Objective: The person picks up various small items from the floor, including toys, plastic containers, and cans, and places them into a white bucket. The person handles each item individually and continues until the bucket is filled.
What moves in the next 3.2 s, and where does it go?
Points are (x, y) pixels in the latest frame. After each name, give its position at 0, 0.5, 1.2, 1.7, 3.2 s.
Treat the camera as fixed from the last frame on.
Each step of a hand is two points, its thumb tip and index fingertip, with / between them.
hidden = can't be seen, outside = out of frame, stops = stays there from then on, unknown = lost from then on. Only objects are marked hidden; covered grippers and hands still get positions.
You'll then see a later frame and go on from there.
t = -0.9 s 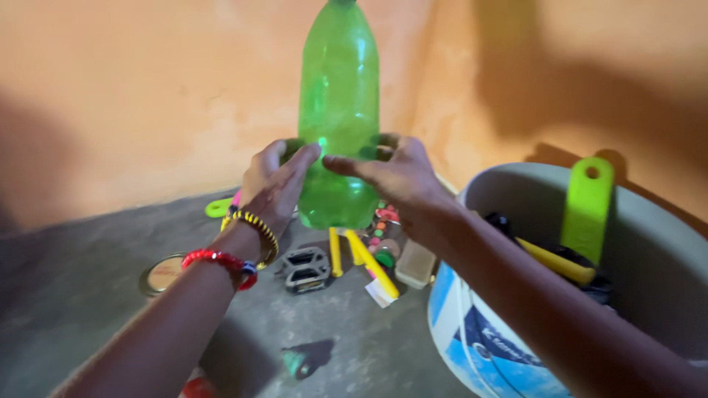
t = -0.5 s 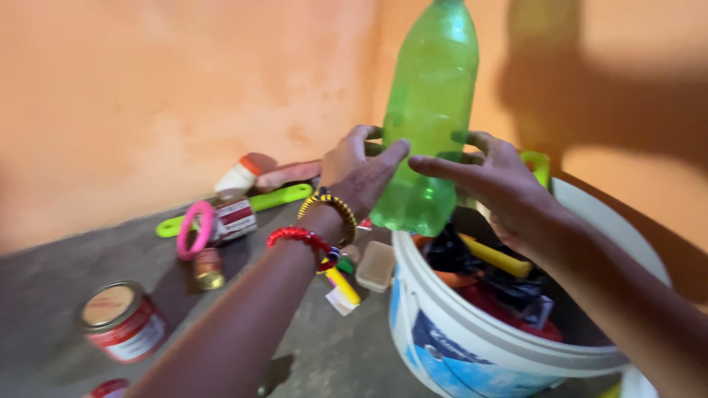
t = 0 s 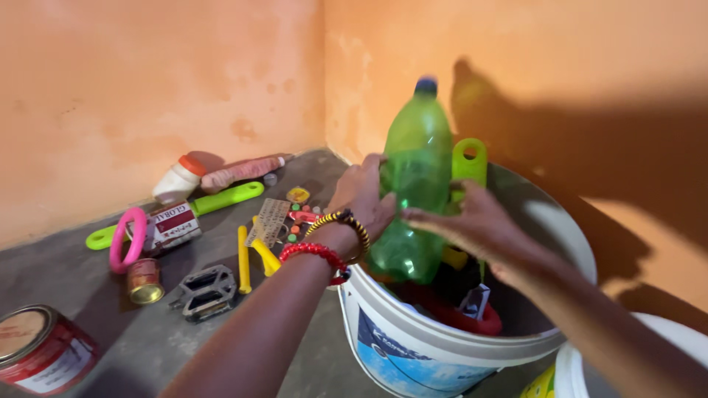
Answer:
green plastic bottle: (415, 182) (409, 215) stops
left hand: (392, 196)/(380, 159) (386, 227)/(389, 204) (346, 194)/(332, 173) (238, 212)/(207, 180) (200, 267)/(169, 241)
right hand: (405, 217)/(429, 196) (396, 243)/(421, 174) (371, 231)/(381, 172) (244, 250)/(251, 203) (255, 279)/(271, 243)

